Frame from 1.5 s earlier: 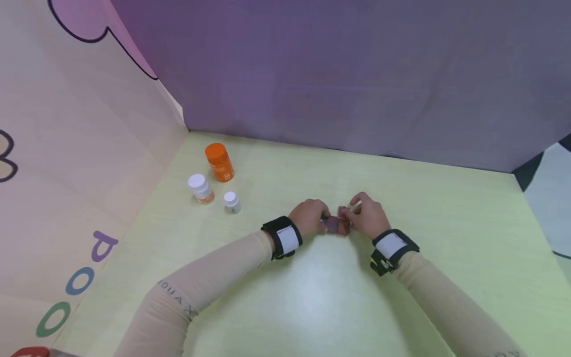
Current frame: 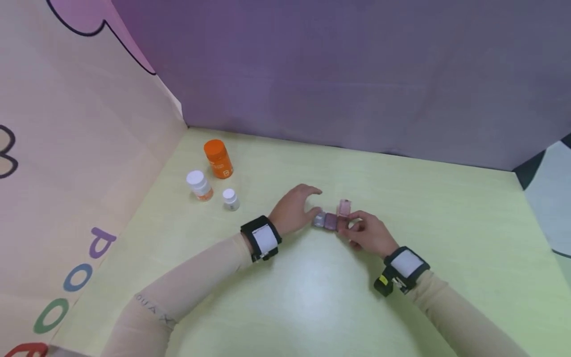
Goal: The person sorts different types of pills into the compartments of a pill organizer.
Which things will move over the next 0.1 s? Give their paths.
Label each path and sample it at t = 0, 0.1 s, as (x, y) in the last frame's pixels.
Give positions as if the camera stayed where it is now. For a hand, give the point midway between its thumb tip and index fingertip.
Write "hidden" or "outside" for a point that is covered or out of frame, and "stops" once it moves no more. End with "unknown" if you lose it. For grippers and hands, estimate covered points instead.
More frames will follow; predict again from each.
left hand: (322, 201) (311, 192)

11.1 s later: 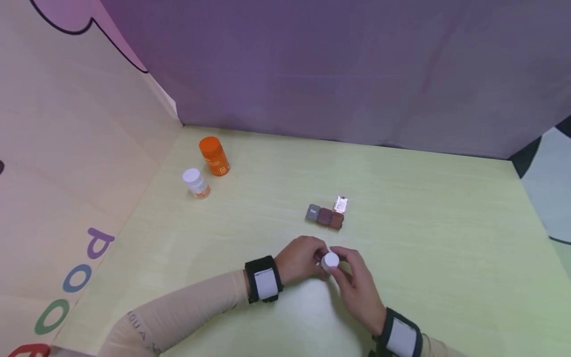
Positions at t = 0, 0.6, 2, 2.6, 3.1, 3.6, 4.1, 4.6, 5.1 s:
small white bottle cap: (331, 260) (332, 259) (332, 259) (342, 253) (360, 265) (362, 270) hidden hidden hidden
left hand: (331, 268) (331, 268) (331, 267) (330, 269) (330, 269) (330, 270) (330, 269) (330, 268) (318, 250)
right hand: (331, 258) (331, 259) (330, 261) (341, 252) (357, 264) (359, 272) (338, 261) (329, 262) (330, 262)

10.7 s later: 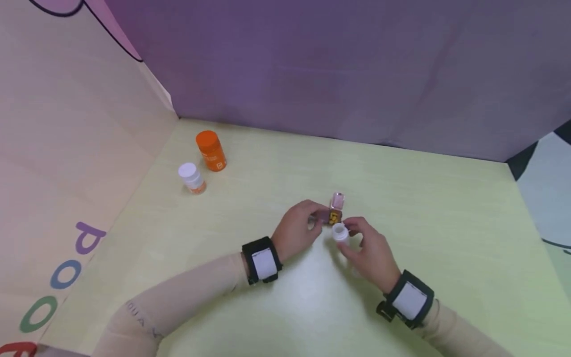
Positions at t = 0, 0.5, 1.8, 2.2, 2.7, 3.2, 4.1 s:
small white pill bottle: (341, 235) (333, 239) (328, 252) stops
small white bottle cap: hidden hidden (359, 269) (353, 248) (346, 247) (336, 247) (331, 248)
left hand: (326, 216) (329, 239) (330, 255) stops
right hand: (341, 233) (335, 241) (356, 270) (350, 249) (344, 249) (336, 249) (329, 249)

